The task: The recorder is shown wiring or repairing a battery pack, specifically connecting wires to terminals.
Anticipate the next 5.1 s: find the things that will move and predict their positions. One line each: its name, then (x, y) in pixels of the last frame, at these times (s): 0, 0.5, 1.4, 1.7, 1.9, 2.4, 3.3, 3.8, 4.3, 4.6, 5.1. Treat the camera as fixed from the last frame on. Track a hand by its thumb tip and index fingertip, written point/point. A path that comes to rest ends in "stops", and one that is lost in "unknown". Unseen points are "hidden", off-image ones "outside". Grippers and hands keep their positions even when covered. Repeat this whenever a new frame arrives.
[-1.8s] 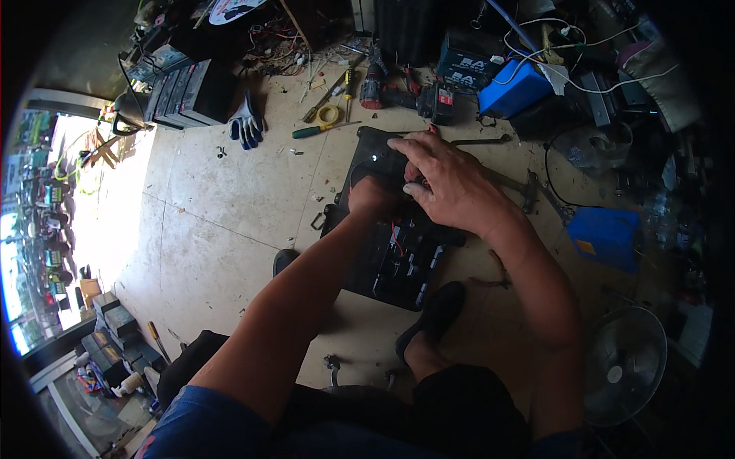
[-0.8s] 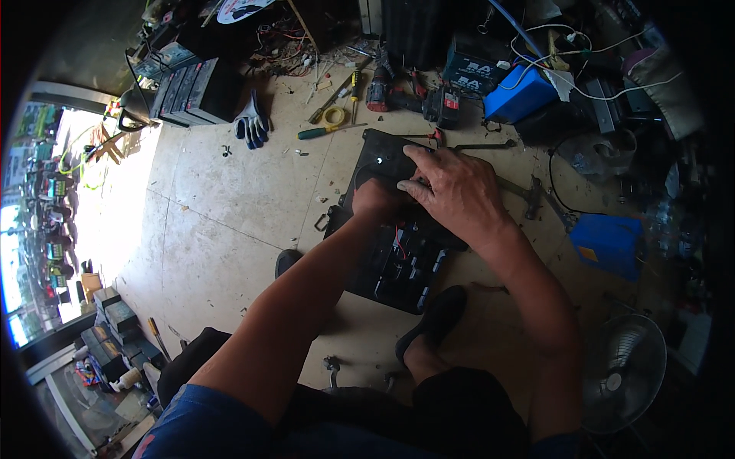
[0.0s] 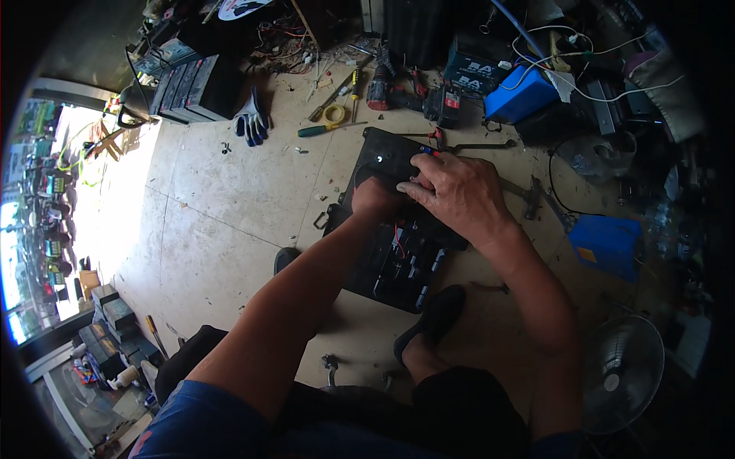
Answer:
red-handled screwdriver: (421, 180) (424, 179) (424, 169) (423, 173) (427, 174) (467, 189) (481, 278) (469, 294) (467, 306) stops
short black jumper wire with red ends: hidden hidden hidden hidden hidden hidden (357, 176) (357, 176) (350, 174) (342, 169) (290, 181)
left hand: (408, 200)/(396, 210) (410, 200)/(399, 205) (409, 202)/(399, 208) (409, 201)/(399, 209) (409, 200)/(398, 210) (377, 198)/(367, 206) (295, 225)/(294, 224) (290, 187)/(290, 188) (356, 175)/(348, 172) (344, 171)/(340, 170) (300, 185)/(294, 186)
right hand: (421, 191)/(420, 163) (419, 187)/(425, 158) (417, 175)/(428, 160) (422, 177)/(422, 155) (418, 179)/(427, 159) (493, 193)/(501, 176) (517, 279)/(513, 272) (497, 280)/(488, 286) (493, 293)/(482, 298) (494, 291)/(483, 295) (498, 292)/(490, 296)

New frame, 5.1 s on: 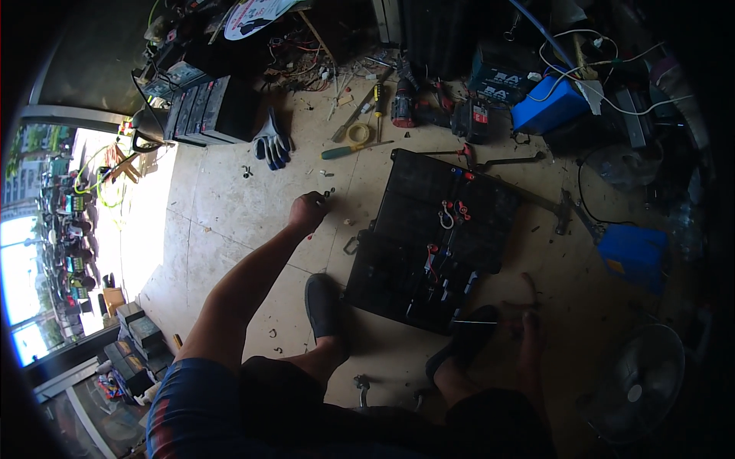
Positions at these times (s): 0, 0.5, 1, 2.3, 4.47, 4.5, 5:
red-handled screwdriver: (503, 324) (529, 317) hidden outside (595, 427) (592, 426) (606, 436)
short black jumper wire with red ends: (318, 203) (327, 198) (325, 347) (328, 282) (343, 283) (340, 279) (346, 247)
left hand: (329, 208)/(322, 208) (333, 202)/(335, 200) (333, 350)/(383, 323) (330, 248)/(363, 257) (329, 263)/(376, 254) (317, 258)/(363, 247) (304, 235)/(355, 212)
right hand: (530, 313)/(522, 316) (562, 312)/(550, 310) unknown

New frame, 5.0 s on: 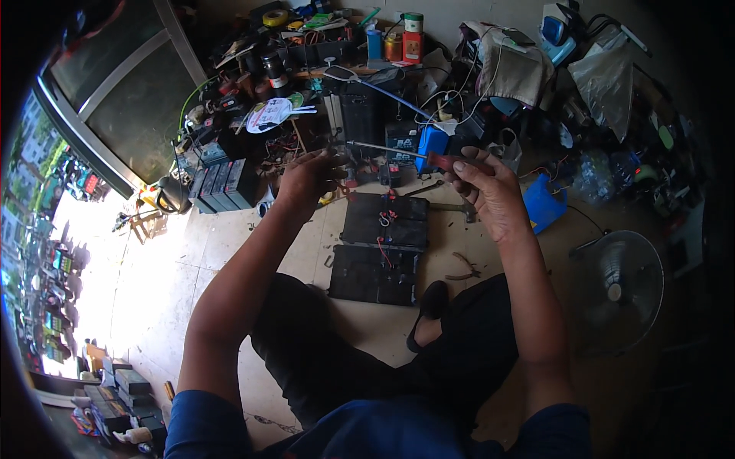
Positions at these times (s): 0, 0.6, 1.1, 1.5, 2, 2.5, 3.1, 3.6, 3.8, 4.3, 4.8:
red-handled screwdriver: (432, 158) (429, 163) (435, 160) (442, 156) (432, 161) (429, 162) (425, 166) (409, 171) (404, 176) (432, 172) (415, 171)
short black jumper wire with red ends: (335, 162) (338, 160) (338, 161) (336, 167) (338, 162) (343, 161) (351, 174) (348, 178) (350, 183) (351, 176) (354, 190)
left hand: (326, 155)/(337, 155) (339, 160)/(348, 156) (339, 158)/(349, 154) (334, 159)/(342, 155) (344, 157)/(342, 148) (350, 160)/(344, 143) (358, 172)/(353, 150) (355, 164)/(352, 153) (357, 168)/(357, 175) (355, 177)/(356, 183) (363, 190)/(369, 186)
right hand: (461, 166)/(463, 154) (454, 172)/(459, 159) (461, 169)/(466, 158) (471, 166)/(475, 152) (459, 171)/(463, 158) (455, 171)/(460, 158) (447, 181)/(457, 160) (424, 193)/(432, 175) (422, 197)/(425, 182) (457, 187)/(465, 170) (435, 180)/(435, 163)

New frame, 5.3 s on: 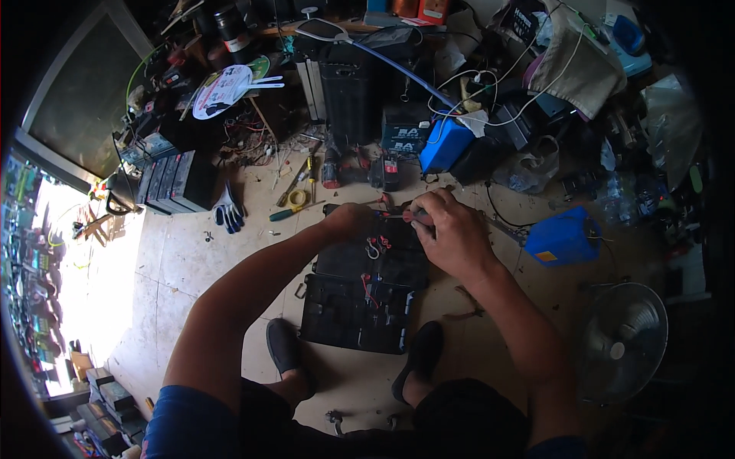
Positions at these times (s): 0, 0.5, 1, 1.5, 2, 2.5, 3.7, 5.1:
red-handled screwdriver: (409, 216) (409, 200) (400, 199) (399, 197) (396, 193) (400, 193) (404, 197) (397, 199)
left hand: (368, 224)/(373, 219) (379, 232)/(382, 225) (377, 237)/(376, 234) (375, 225)/(374, 222) (376, 233)/(374, 232) (377, 231)/(376, 230) stops
right hand: (420, 224)/(420, 211) (417, 206)/(419, 194) (408, 201)/(407, 191) (405, 201)/(396, 184) (391, 195)/(396, 179) (401, 191)/(402, 170) (411, 198)/(410, 176) (396, 205)/(395, 180)

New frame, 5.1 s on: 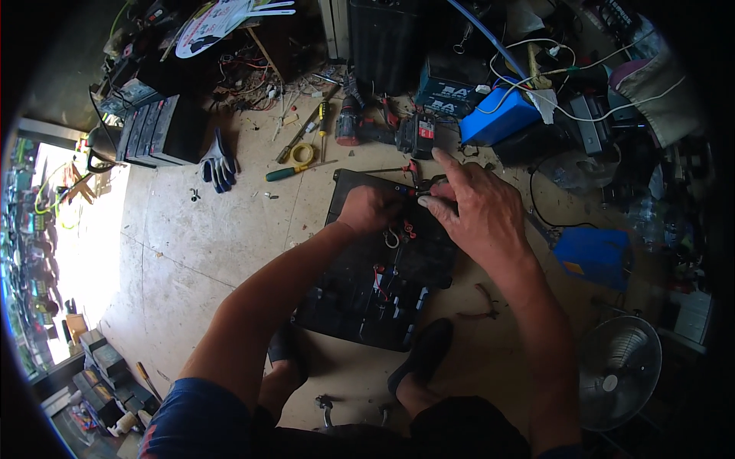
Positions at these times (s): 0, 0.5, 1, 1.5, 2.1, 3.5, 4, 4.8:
red-handled screwdriver: (439, 188) (444, 182) (441, 184) (439, 185) (450, 178) (441, 179) (435, 182) (446, 181)
short black jumper wire with red ends: (393, 203) (395, 202) (393, 203) (393, 207) (396, 206) (398, 197) (391, 185) (379, 203)
left hand: (397, 212)/(400, 203) (398, 211)/(399, 203) (397, 214)/(398, 203) (393, 217)/(400, 209) (398, 221)/(404, 212) (407, 201)/(401, 200) (395, 202)/(391, 184) (389, 221)/(389, 219)
right hand: (435, 196)/(441, 163) (436, 190)/(452, 168) (446, 193)/(452, 167) (431, 196)/(441, 173) (462, 177)/(477, 164) (444, 188)/(451, 168) (432, 195)/(436, 173) (446, 187)/(456, 170)

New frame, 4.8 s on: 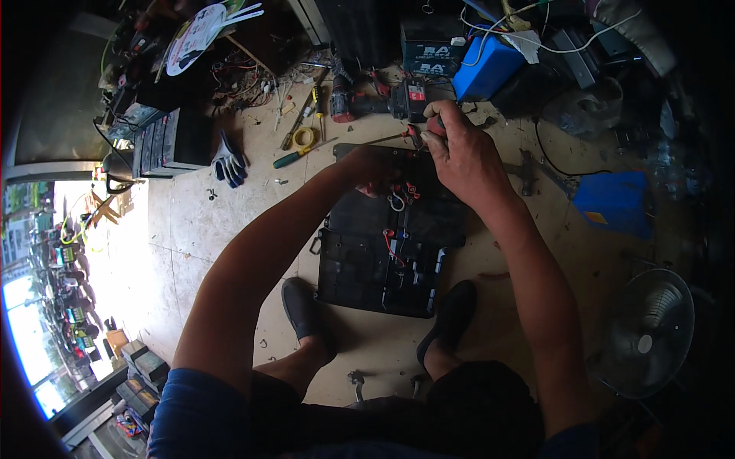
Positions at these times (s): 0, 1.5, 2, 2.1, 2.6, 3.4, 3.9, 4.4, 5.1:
red-handled screwdriver: (430, 130) (439, 129) (437, 134) (434, 134) (435, 130) (430, 136) (428, 135) (401, 96) (363, 301)
small dark scrap piece: hidden hidden (302, 228) (257, 184) hidden hidden hidden hidden hidden
small metal screw: hidden hidden hidden hidden (315, 219) (278, 207) (270, 224) (274, 365) (359, 421)
left hand: (395, 185)/(395, 183) (319, 243)/(315, 237) (301, 236)/(301, 224) (258, 198)/(245, 183) (312, 223)/(313, 217) (280, 209)/(277, 206) (271, 224)/(270, 219) (278, 364)/(276, 361) (363, 421)/(362, 419)
right hand: (432, 136)/(436, 117) (451, 122)/(450, 103) (448, 124)/(443, 107) (445, 124)/(440, 107) (441, 123)/(443, 101) (440, 132)/(440, 112) (439, 132)/(438, 114) (418, 68)/(430, 58) (371, 309)/(355, 294)

